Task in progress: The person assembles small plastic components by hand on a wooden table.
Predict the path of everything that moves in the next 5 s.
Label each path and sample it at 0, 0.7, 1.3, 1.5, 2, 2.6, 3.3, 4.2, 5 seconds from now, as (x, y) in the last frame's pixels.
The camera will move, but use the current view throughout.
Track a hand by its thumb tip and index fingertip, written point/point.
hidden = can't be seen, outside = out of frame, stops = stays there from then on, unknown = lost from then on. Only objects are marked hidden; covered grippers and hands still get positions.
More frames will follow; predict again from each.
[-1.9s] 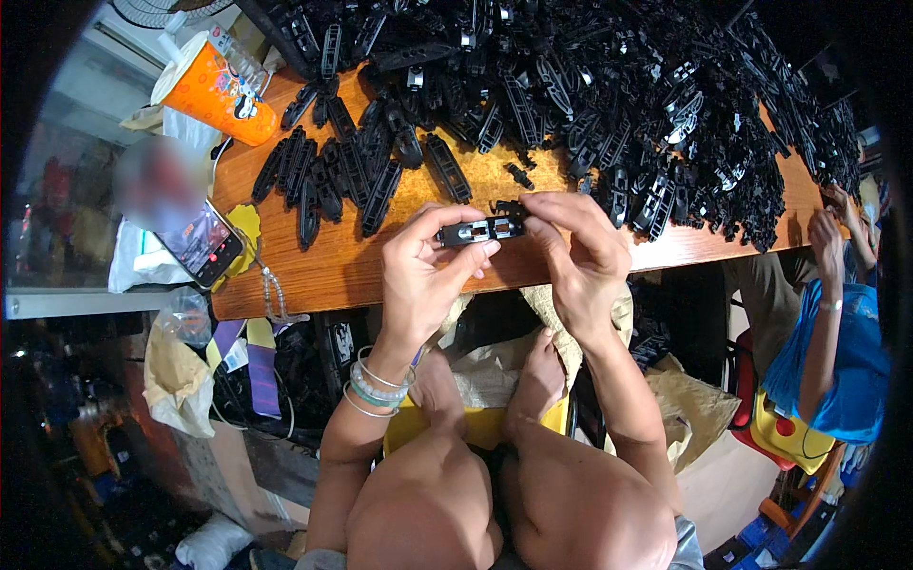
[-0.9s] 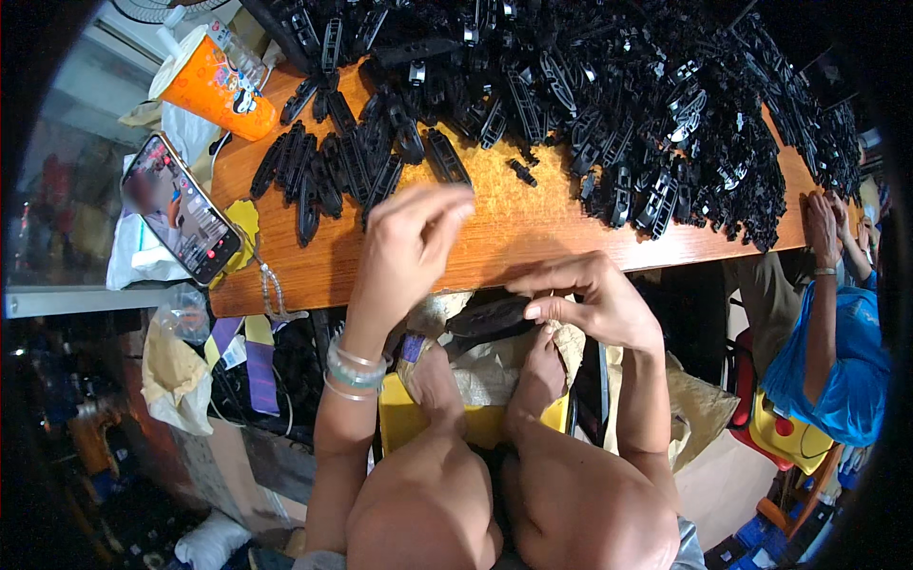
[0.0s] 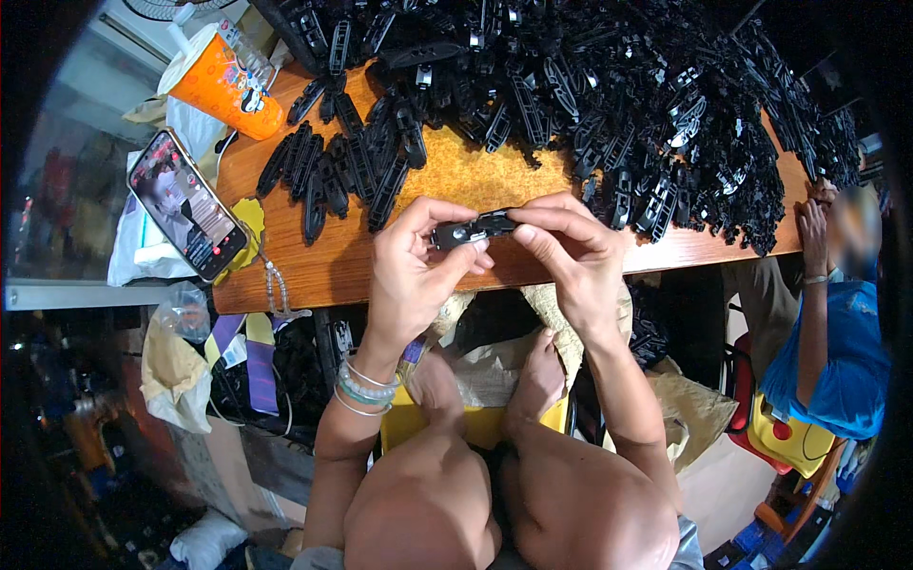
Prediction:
black oblong plastic housing: (474, 229) (485, 250) hidden hidden hidden hidden hidden hidden hidden
small black plastic clip: (496, 219) (507, 243) hidden hidden hidden hidden hidden hidden hidden
black oblong plastic housing: (387, 194) (387, 194) (387, 194) (395, 187) (446, 238) (471, 257) hidden hidden hidden
small black plastic clip: hidden hidden hidden hidden (533, 207) (495, 250) hidden hidden hidden
black oblong plastic housing: (361, 170) (361, 170) (361, 170) (361, 170) (361, 170) (361, 170) (359, 176) (470, 259) (480, 324)
small black plastic clip: hidden hidden hidden hidden hidden hidden (587, 198) (484, 256) hidden
left hand: (479, 244)/(473, 218) (494, 263)/(490, 236) (396, 209)/(379, 183) (391, 211)/(389, 178) (465, 253)/(461, 209) (476, 270)/(478, 247) (378, 186)/(350, 167) (477, 280)/(478, 245) (410, 197)/(406, 192)
right hand: (521, 228)/(516, 209) (530, 254)/(529, 237) (572, 230)/(581, 225) (574, 199)/(594, 188) (550, 224)/(553, 211) (506, 273)/(503, 244) (588, 211)/(595, 202) (506, 262)/(507, 250) (524, 309)/(516, 288)

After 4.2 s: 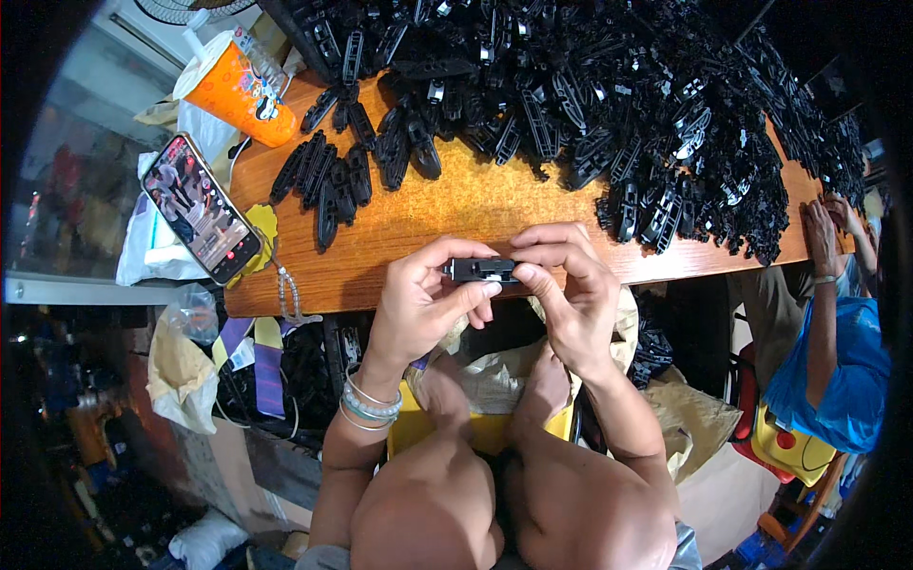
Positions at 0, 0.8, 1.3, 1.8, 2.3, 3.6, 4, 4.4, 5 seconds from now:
black oblong plastic housing: (482, 269) (489, 332) hidden hidden hidden hidden hidden hidden hidden
black oblong plastic housing: (394, 161) (394, 161) (404, 178) (454, 213) (501, 269) hidden hidden hidden hidden
small black plastic clip: hidden hidden hidden (536, 238) (519, 266) hidden hidden hidden hidden
black oblong plastic housing: (424, 150) (424, 150) (424, 150) (424, 150) (424, 150) (484, 222) (508, 261) (487, 254) (495, 266)
small black plastic clip: hidden hidden hidden hidden hidden (526, 217) (512, 252) (509, 248) (512, 261)
left hand: (488, 289)/(489, 255) (422, 207)/(419, 201) (405, 204)/(396, 200) (444, 230)/(428, 209) (506, 286)/(497, 258) (494, 244)/(464, 235) (512, 271)/(494, 226) (498, 267)/(492, 239) (504, 280)/(503, 253)
right hand: (516, 273)/(517, 261) (532, 319)/(525, 297) (591, 216)/(594, 205) (553, 241)/(548, 230) (540, 277)/(540, 257) (537, 223)/(545, 211) (530, 249)/(527, 245) (527, 266)/(530, 257) (534, 276)/(536, 263)

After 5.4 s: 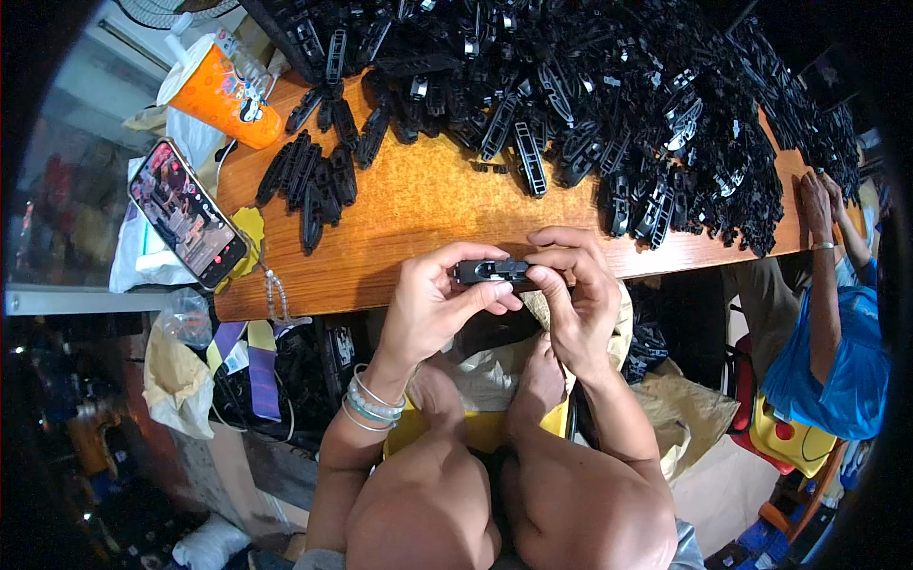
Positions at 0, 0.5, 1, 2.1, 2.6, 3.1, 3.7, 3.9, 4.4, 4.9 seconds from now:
black oblong plastic housing: (498, 125) (498, 125) (493, 110) (489, 238) (472, 256) (477, 265) hidden hidden hidden hidden
small black plastic clip: (489, 168) (489, 168) hidden (494, 237) (492, 254) (499, 260) hidden hidden hidden hidden
black oblong plastic housing: (529, 158) (529, 158) (529, 158) (529, 158) (529, 158) (529, 158) (536, 158) (516, 178) (459, 211) (475, 252)
small black plastic clip: hidden hidden hidden hidden hidden hidden hidden (554, 160) (536, 193) (493, 247)
left hand: (500, 286)/(503, 255) (495, 289)/(503, 270) (497, 136)/(492, 98) (475, 260)/(471, 224) (480, 269)/(457, 237) (479, 274)/(474, 254) (507, 164)/(535, 147) (489, 185)/(511, 165) (458, 222)/(442, 186) (485, 262)/(472, 237)
right hand: (530, 271)/(532, 263) (517, 292)/(519, 264) (508, 181)/(512, 165) (513, 246)/(514, 234) (515, 260)/(516, 251) (504, 280)/(505, 255) (566, 146)/(561, 135) (567, 156)/(563, 144) (547, 197)/(543, 186) (514, 253)/(515, 239)

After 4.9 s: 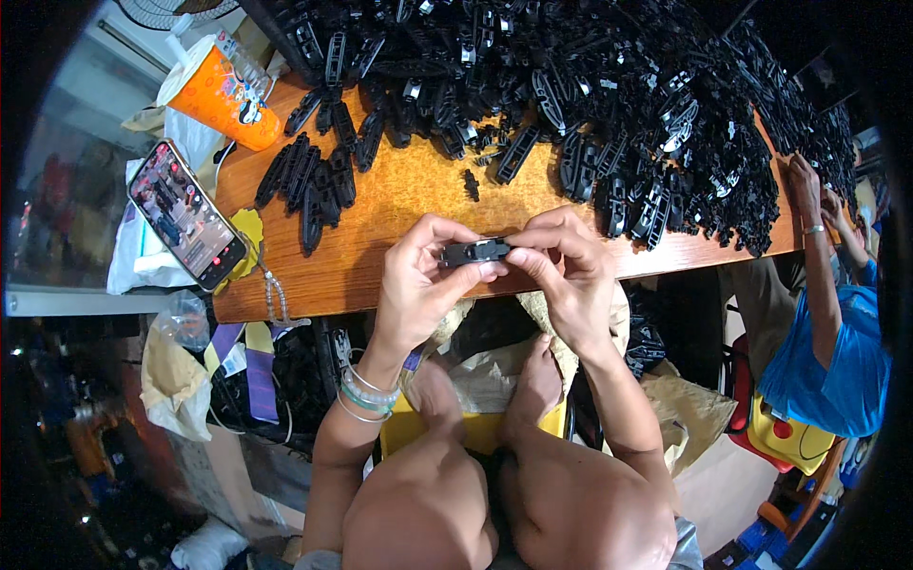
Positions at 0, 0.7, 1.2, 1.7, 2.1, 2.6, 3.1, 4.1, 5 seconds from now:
black oblong plastic housing: (475, 252) (488, 280) hidden hidden hidden hidden hidden hidden hidden
black oblong plastic housing: (448, 137) (448, 137) (450, 131) (445, 205) (475, 256) (478, 265) (491, 271) hidden hidden
small black plastic clip: (471, 184) (471, 184) (489, 205) (508, 229) (496, 250) (496, 260) (512, 264) hidden hidden
black oblong plastic housing: (515, 154) (515, 154) (515, 154) (515, 154) (515, 154) (515, 154) (515, 154) (436, 193) (445, 244)
left hand: (484, 263)/(471, 238) (484, 288)/(493, 272) (434, 156)/(457, 128) (437, 227)/(423, 200) (460, 273)/(449, 243) (479, 276)/(474, 248) (487, 282)/(491, 261) (468, 214)/(451, 190) (465, 249)/(451, 226)
right hand: (513, 253)/(515, 240) (517, 288)/(506, 269) (459, 179)/(466, 167) (527, 232)/(518, 218) (516, 250)/(518, 238) (516, 261)/(518, 249) (514, 279)/(512, 257) (527, 138)/(517, 118) (526, 256)/(522, 244)

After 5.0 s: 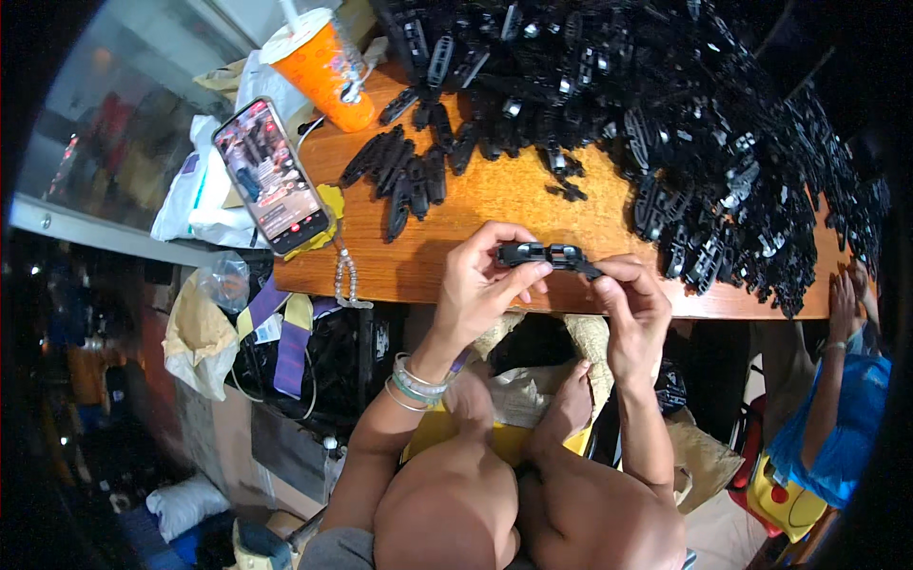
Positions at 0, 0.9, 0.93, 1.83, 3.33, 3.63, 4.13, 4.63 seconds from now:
black oblong plastic housing: (539, 255) (540, 279) (538, 282) hidden hidden hidden hidden hidden
small black plastic clip: (585, 268) (552, 275) (551, 278) hidden hidden hidden hidden hidden
black oblong plastic housing: (435, 178) (435, 178) (435, 178) (464, 191) (451, 219) (451, 219) (451, 219) (510, 230)
small black plastic clip: hidden hidden hidden hidden (555, 195) (555, 195) (555, 195) (572, 221)
left hand: (537, 264)/(527, 241) (533, 293)/(531, 271) (530, 293)/(530, 272) (470, 204)/(450, 172) (533, 289)/(532, 257) (534, 290)/(531, 267) (470, 246)/(458, 244) (512, 248)/(481, 227)
right hand: (590, 280)/(588, 268) (555, 297)/(559, 276) (549, 301)/(554, 279) (582, 172)/(588, 153) (564, 284)/(559, 267) (561, 296)/(558, 276) (566, 307)/(558, 300) (577, 237)/(586, 225)

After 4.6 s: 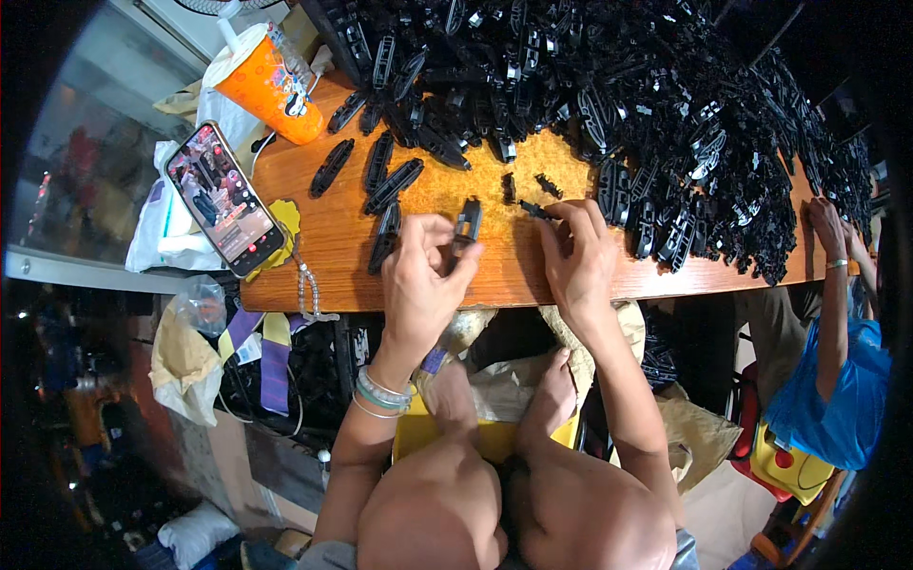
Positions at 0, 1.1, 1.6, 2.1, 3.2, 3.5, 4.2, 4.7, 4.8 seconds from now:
black oblong plastic housing: (465, 228) (488, 277) (504, 329) hidden hidden hidden hidden hidden hidden
small black plastic clip: (535, 211) (504, 272) hidden hidden hidden hidden hidden hidden hidden
black oblong plastic housing: (394, 187) (394, 187) (394, 187) (401, 175) (462, 259) (462, 263) (486, 296) hidden hidden
small black plastic clip: (509, 188) (509, 188) (509, 188) (510, 185) (483, 253) (475, 260) hidden hidden hidden
left hand: (477, 244)/(443, 225) (502, 283)/(499, 263) (493, 290)/(489, 287) (404, 187)/(392, 170) (476, 271)/(473, 245) (472, 273)/(469, 248) (487, 297)/(495, 284) (399, 240)/(372, 223) (402, 233)/(381, 216)
right hand: (545, 226)/(553, 213) (530, 288)/(527, 265) (541, 325)/(530, 309) (522, 188)/(533, 181) (504, 267)/(504, 253) (500, 270)/(504, 253) (516, 300)/(508, 280) (568, 185)/(565, 173) (555, 179)/(551, 166)

